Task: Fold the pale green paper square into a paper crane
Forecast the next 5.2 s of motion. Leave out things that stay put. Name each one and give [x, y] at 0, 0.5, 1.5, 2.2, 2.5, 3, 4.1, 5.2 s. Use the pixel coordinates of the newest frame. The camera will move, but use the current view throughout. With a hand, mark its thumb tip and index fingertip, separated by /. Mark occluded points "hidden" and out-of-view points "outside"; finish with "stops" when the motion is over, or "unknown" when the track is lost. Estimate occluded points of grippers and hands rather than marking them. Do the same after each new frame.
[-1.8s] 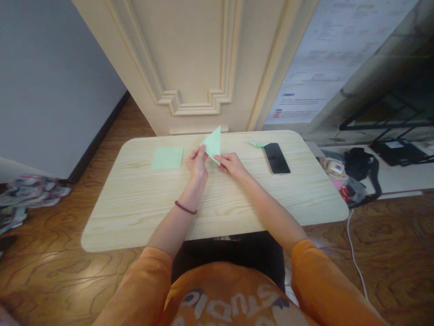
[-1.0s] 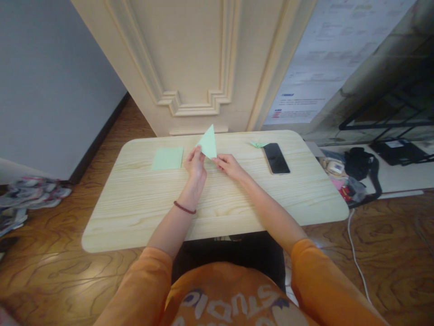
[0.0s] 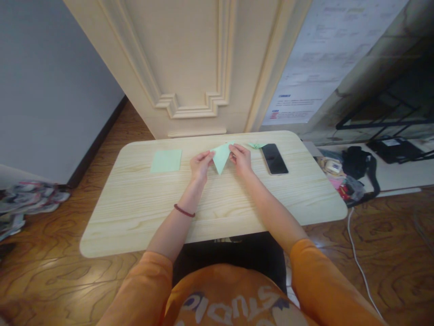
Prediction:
pale green paper being folded: [221, 157] [220, 158] [218, 154] [215, 154] [216, 152] [214, 152] [214, 150] [217, 156]
left hand: [217, 151]/[212, 153] [217, 151]/[210, 153] [214, 149]/[208, 151] [216, 152]/[207, 151] [213, 151]/[205, 151] [208, 151]/[206, 149] [213, 158]/[212, 150] [217, 151]/[212, 151]
right hand: [228, 145]/[229, 149] [232, 146]/[232, 146] [222, 150]/[229, 149] [219, 157]/[220, 141] [221, 159]/[222, 150] [225, 161]/[216, 154] [218, 161]/[220, 156] [219, 157]/[225, 145]

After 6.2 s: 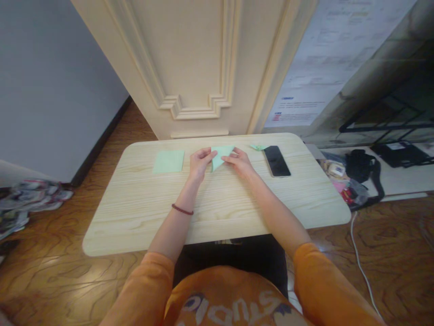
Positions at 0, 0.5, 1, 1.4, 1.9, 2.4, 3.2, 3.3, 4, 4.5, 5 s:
right hand: [221, 158]/[226, 151] [221, 158]/[226, 151] [221, 158]/[226, 153] [221, 158]/[225, 153] [221, 157]/[223, 152] [223, 155]/[224, 153] [229, 148]/[234, 151] [231, 147]/[236, 150] [238, 143]/[242, 147] [226, 146]/[228, 155] [225, 148]/[226, 160]

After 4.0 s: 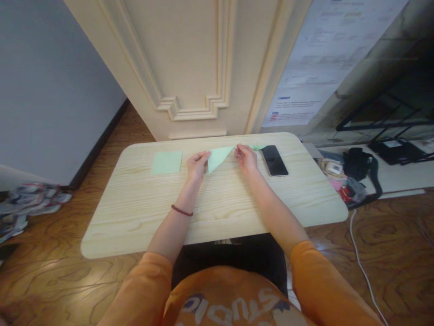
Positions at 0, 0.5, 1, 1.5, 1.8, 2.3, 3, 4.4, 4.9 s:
pale green paper being folded: [218, 158] [217, 158] [216, 156] [215, 153] [215, 153] [214, 151] [211, 150] [202, 147] [217, 148]
left hand: [213, 151]/[208, 153] [213, 151]/[208, 153] [211, 150]/[207, 153] [209, 149]/[206, 152] [209, 148]/[206, 152] [207, 148]/[203, 152] [203, 146]/[201, 151] [195, 149]/[194, 151] [208, 144]/[211, 150]
right hand: [236, 143]/[239, 147] [224, 147]/[225, 155] [222, 148]/[223, 160] [215, 153]/[220, 164] [215, 154]/[220, 167] [210, 159]/[215, 171] [207, 162]/[213, 171] [207, 163]/[213, 173] [217, 154]/[224, 159]

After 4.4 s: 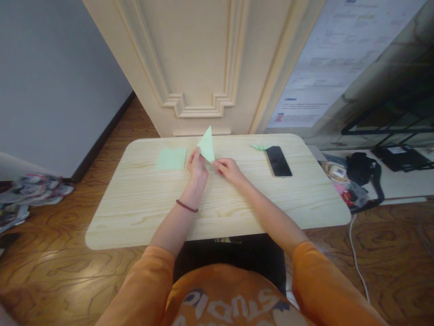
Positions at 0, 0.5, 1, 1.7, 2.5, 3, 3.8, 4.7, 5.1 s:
pale green paper being folded: [207, 145] [222, 146] [231, 145] [222, 145] [224, 147] [232, 143] [224, 148] [224, 149] [219, 149]
left hand: [200, 147]/[199, 149] [213, 142]/[215, 148] [224, 156]/[219, 152] [216, 155]/[210, 152] [220, 157]/[215, 153] [211, 152]/[207, 149] [218, 150]/[218, 152] [222, 156]/[220, 152] [217, 158]/[217, 155]
right hand: [211, 161]/[217, 172] [222, 152]/[228, 158] [222, 154]/[229, 159] [237, 150]/[238, 151] [223, 153]/[226, 155] [229, 149]/[233, 152] [227, 154]/[229, 156] [227, 153]/[228, 154] [226, 157]/[226, 138]

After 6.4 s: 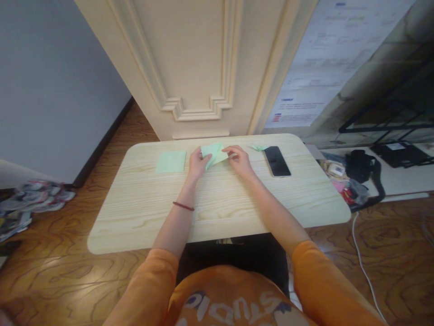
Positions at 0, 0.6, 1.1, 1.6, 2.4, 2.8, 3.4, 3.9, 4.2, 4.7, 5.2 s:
pale green paper being folded: [214, 154] [218, 149] [222, 149] [220, 150] [220, 160] [220, 155] stops
left hand: [213, 155]/[208, 151] [210, 152]/[206, 146] [215, 161]/[216, 149] [213, 158]/[215, 157] [209, 162]/[219, 159] [210, 162]/[220, 154] [213, 163]/[219, 159] [211, 163]/[219, 154] [212, 163]/[214, 148] [217, 161]/[218, 156] [220, 157]/[219, 155]
right hand: [231, 161]/[222, 153] [226, 155]/[226, 153] [228, 154]/[229, 154] [226, 154]/[230, 151] [228, 159]/[226, 157] [228, 159]/[226, 156] [231, 161]/[224, 157] [230, 161]/[224, 158] [228, 162]/[222, 159] [223, 158]/[223, 154] [221, 157]/[224, 154]

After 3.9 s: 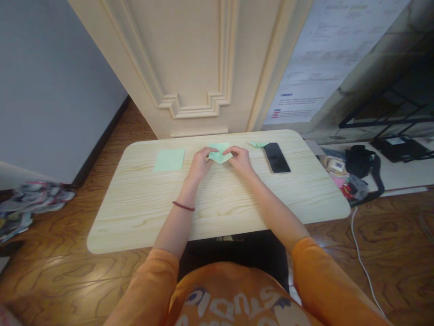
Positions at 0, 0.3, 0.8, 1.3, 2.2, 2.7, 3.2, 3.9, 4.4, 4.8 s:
left hand: [210, 160]/[218, 152] [211, 161]/[213, 146] [216, 159]/[217, 154] [218, 155]/[217, 153] [219, 156]/[214, 150] [217, 158]/[213, 151] [221, 154]/[215, 153] [223, 155]/[219, 152] [221, 152]/[217, 152] [220, 151]/[218, 151]
right hand: [229, 158]/[223, 155] [227, 159]/[220, 156] [222, 155]/[221, 151] [220, 154]/[223, 152] [222, 151]/[224, 151] stops

